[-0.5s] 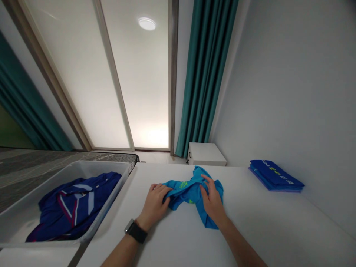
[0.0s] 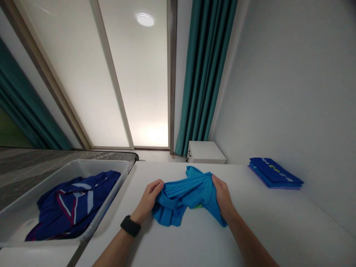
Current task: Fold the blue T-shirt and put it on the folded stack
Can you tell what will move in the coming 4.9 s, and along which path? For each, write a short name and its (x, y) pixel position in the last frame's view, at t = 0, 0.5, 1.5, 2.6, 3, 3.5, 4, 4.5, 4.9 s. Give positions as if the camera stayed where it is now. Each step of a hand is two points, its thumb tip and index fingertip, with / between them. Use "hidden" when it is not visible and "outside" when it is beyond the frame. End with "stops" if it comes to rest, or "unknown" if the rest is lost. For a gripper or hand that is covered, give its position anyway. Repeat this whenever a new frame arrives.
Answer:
light blue T-shirt: (188, 194) (184, 194) (191, 207) (188, 199) (177, 202) (186, 199) (176, 195) (183, 189) (185, 165)
left hand: (164, 182)/(161, 193) (157, 178)/(159, 179) (178, 193)/(173, 194) (167, 182)/(168, 184) (157, 175)/(159, 176) (176, 197)/(174, 193) (159, 179)/(164, 177) (166, 177)/(171, 173) (164, 154)/(167, 143)
right hand: (212, 175)/(205, 179) (207, 177)/(201, 183) (189, 204)/(175, 198) (207, 185)/(205, 176) (189, 199)/(183, 185) (206, 187)/(200, 182) (189, 196)/(185, 187) (203, 184)/(198, 179) (222, 160)/(219, 170)

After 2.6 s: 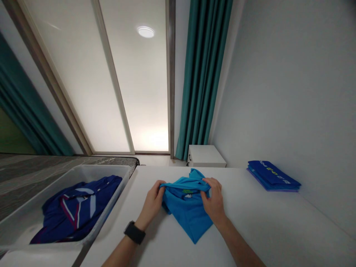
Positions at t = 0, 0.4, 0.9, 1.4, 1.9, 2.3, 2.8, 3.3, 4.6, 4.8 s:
light blue T-shirt: (187, 202) (177, 206) (186, 202) (176, 199) (183, 192) (184, 168) (181, 172) (186, 162) (187, 222) (190, 222)
left hand: (167, 186)/(168, 188) (158, 179)/(159, 180) (176, 200)/(174, 197) (160, 183)/(164, 181) (166, 181)/(170, 177) (163, 158)/(167, 148) (162, 161)/(162, 152) (166, 160)/(165, 143) (163, 185)/(161, 177) (163, 186)/(161, 178)
right hand: (205, 188)/(203, 179) (189, 202)/(183, 188) (205, 190)/(199, 185) (189, 199)/(185, 191) (202, 188)/(197, 183) (218, 163)/(216, 173) (213, 164)/(205, 158) unknown

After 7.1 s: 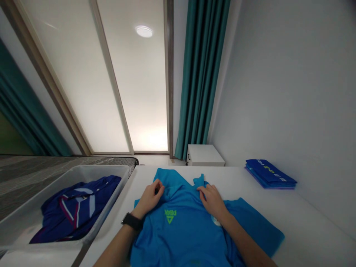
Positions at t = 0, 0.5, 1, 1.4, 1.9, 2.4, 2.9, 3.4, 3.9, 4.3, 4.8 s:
light blue T-shirt: (192, 224) (191, 225) (189, 211) (191, 216) (187, 215) (184, 215) (184, 217) (183, 215) (183, 213) stops
left hand: (163, 186)/(162, 191) (161, 178)/(157, 174) (161, 162)/(162, 160) (171, 181)/(171, 173) (166, 173)/(163, 167) (161, 179)/(159, 171) (168, 183)/(168, 175) (160, 177)/(155, 169) (157, 174)/(152, 168) (157, 173)/(152, 167) (161, 173)/(157, 166)
right hand: (201, 191)/(197, 191) (201, 181)/(199, 173) (209, 162)/(210, 158) (196, 181)/(195, 173) (191, 181)/(192, 173) (193, 185)/(194, 175) stops

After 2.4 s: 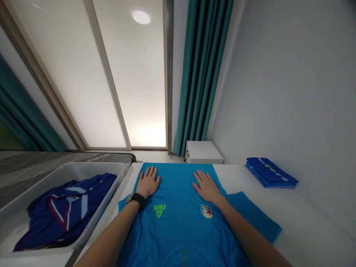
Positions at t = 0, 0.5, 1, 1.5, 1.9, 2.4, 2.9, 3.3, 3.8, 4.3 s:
left hand: (159, 177)/(157, 169) (166, 182)/(166, 173) (159, 175)/(153, 167) (155, 172)/(150, 165) (155, 171)/(150, 164) (160, 171)/(155, 163) (179, 183)/(177, 174) unknown
right hand: (193, 184)/(194, 173) (192, 183)/(193, 173) (192, 184)/(194, 173) (192, 184)/(194, 174) (192, 184)/(194, 174) (192, 183)/(193, 174) (193, 183)/(194, 173) (204, 176)/(206, 169) (207, 175)/(207, 169) (191, 205)/(192, 190)

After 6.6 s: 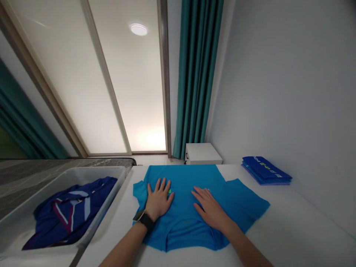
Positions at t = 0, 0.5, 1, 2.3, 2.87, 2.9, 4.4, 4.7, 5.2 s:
left hand: (173, 194)/(171, 182) (179, 224)/(181, 203) (179, 240)/(184, 211) (169, 257)/(175, 256) (170, 253)/(170, 260) (170, 251)/(171, 257) (140, 188)/(140, 182) (141, 186)/(140, 186) (140, 182)/(137, 181)
right hand: (195, 203)/(191, 191) (190, 212)/(188, 198) (196, 218)/(195, 201) (186, 235)/(186, 211) unknown

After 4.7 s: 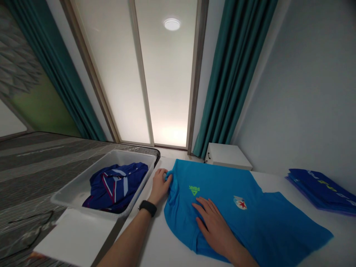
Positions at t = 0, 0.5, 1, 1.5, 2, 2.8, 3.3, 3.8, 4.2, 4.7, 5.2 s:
left hand: (170, 176)/(169, 175) (171, 172)/(168, 170) (169, 170)/(168, 166) (176, 174)/(176, 168) (168, 172)/(170, 171) (173, 173)/(177, 168) (172, 175)/(176, 174) stops
right hand: (197, 216)/(191, 205) (196, 217)/(191, 205) (195, 216)/(190, 205) (183, 187)/(184, 173) (194, 183)/(197, 175) (198, 179)/(193, 177) (196, 189)/(196, 182) (195, 191)/(199, 189) (207, 181)/(206, 183) (203, 178)/(201, 179) (186, 168)/(188, 168)

